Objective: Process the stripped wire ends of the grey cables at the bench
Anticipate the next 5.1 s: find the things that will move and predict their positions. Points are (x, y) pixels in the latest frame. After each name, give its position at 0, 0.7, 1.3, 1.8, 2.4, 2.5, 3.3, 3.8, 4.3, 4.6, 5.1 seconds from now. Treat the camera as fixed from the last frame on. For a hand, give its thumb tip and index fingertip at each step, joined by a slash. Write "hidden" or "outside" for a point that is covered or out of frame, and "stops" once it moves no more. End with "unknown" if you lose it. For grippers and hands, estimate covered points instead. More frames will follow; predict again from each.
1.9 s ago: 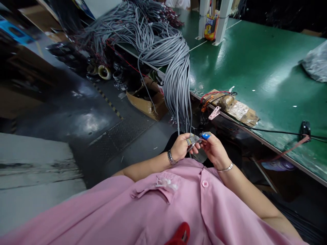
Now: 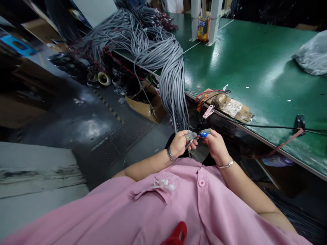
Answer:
grey cable with stripped wire ends: (194, 140) (196, 142) (196, 141) (194, 140) (195, 141) (195, 141) (194, 141) (197, 143) (197, 146) (195, 142) (195, 138)
left hand: (196, 135)/(195, 138) (201, 143)/(198, 147) (200, 141)/(196, 146) (196, 138)/(196, 142) (196, 140)/(196, 144) (197, 140)/(196, 144) (195, 137)/(195, 140) (201, 143)/(198, 147) (202, 147)/(199, 149) (199, 141)/(196, 145) (198, 136)/(196, 142)

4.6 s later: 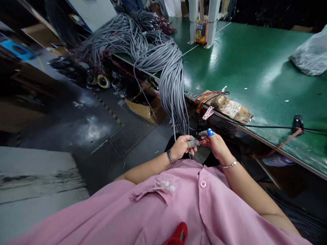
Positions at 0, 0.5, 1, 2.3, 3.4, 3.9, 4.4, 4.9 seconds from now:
grey cable with stripped wire ends: (196, 143) (195, 139) (195, 132) (192, 133) (191, 132) (191, 133) (193, 135) (193, 135)
left hand: (199, 142)/(196, 146) (198, 137)/(197, 143) (198, 129)/(196, 132) (194, 130)/(192, 134) (194, 129)/(192, 133) (192, 128)/(191, 132) (197, 133)/(194, 138) (195, 133)/(193, 138)
right hand: (206, 132)/(202, 136) (200, 134)/(200, 136) (200, 129)/(202, 131) (198, 129)/(198, 131) (198, 128)/(199, 130) (198, 132)/(200, 134) (198, 128)/(200, 125) (199, 131)/(200, 133)

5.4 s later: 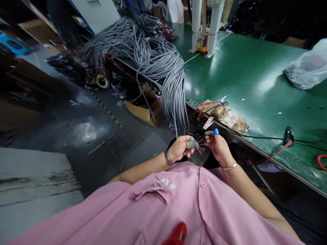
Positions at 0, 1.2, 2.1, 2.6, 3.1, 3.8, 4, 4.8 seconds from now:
grey cable with stripped wire ends: (195, 145) (199, 137) stops
left hand: (197, 144)/(196, 147) (201, 136)/(201, 137) (201, 134)/(202, 135) (202, 135)/(201, 138) (201, 133)/(200, 135) stops
right hand: (215, 130)/(208, 134) (219, 119)/(208, 125) (216, 118)/(207, 122) (219, 120)/(207, 124) (214, 120)/(208, 124) (213, 119)/(207, 123) (217, 118)/(208, 124) (216, 118)/(208, 123)

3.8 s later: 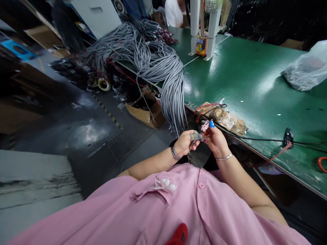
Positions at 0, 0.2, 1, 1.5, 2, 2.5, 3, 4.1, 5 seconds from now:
grey cable with stripped wire ends: (198, 138) (197, 138) (197, 137) (197, 139) (195, 136) (196, 137) (196, 141) (201, 149) (196, 145)
left hand: (200, 136)/(200, 137) (199, 136)/(198, 138) (199, 136)/(198, 136) (198, 137)/(197, 137) (197, 133)/(196, 135) (199, 134)/(197, 136) (198, 139)/(196, 142) (206, 150)/(202, 152) (199, 143)/(197, 145)
right hand: (211, 122)/(206, 125) (215, 121)/(207, 126) (214, 120)/(207, 125) (217, 121)/(206, 126) (212, 123)/(205, 126) (212, 120)/(206, 124) (208, 133)/(202, 136) (205, 146)/(204, 147) (214, 140)/(207, 141)

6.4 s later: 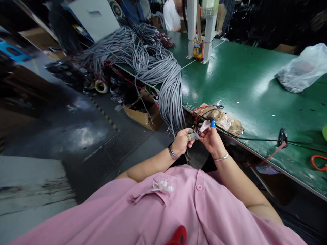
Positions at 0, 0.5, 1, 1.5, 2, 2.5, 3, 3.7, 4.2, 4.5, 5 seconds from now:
grey cable with stripped wire ends: (195, 137) (195, 135) (195, 136) (194, 139) (195, 136) (195, 137) (191, 138) (193, 142) (191, 142) (190, 142) (189, 141)
left hand: (198, 135)/(194, 137) (198, 135)/(196, 136) (199, 135)/(197, 136) (197, 138)/(196, 140) (195, 136)/(197, 136) (195, 136)/(197, 137) (194, 137)/(192, 140) (196, 141)/(193, 143) (194, 142)/(192, 143) (193, 141)/(191, 143) (191, 139)/(189, 142)
right hand: (213, 121)/(204, 128) (212, 122)/(204, 126) (212, 120)/(204, 127) (213, 122)/(203, 126) (209, 123)/(204, 127) (210, 123)/(204, 128) (201, 144)/(199, 141) (199, 139)/(199, 141) (198, 138)/(197, 139) (199, 140)/(197, 139) (198, 140)/(198, 142)

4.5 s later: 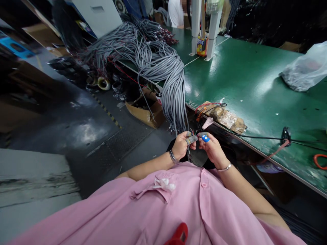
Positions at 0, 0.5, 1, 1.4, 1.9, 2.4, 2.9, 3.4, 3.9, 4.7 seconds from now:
grey cable with stripped wire ends: (193, 139) (192, 137) (196, 135) (197, 134) (197, 134) (198, 135) (196, 134) (197, 133) (197, 134) (193, 130)
left hand: (197, 137)/(194, 140) (194, 136)/(192, 138) (198, 133)/(198, 134) (199, 133)/(198, 134) (199, 133)/(198, 133) (199, 135)/(199, 135) (198, 133)/(197, 134) (200, 131)/(198, 133) (200, 132)/(198, 134) (197, 130)/(194, 129)
right hand: (203, 137)/(200, 136) (201, 137)/(201, 138) (215, 122)/(206, 127) (212, 121)/(206, 125) (212, 121)/(207, 124) (215, 120)/(207, 124) (213, 121)/(208, 123) (213, 117)/(205, 122) (215, 117)/(206, 123) (214, 125)/(205, 128)

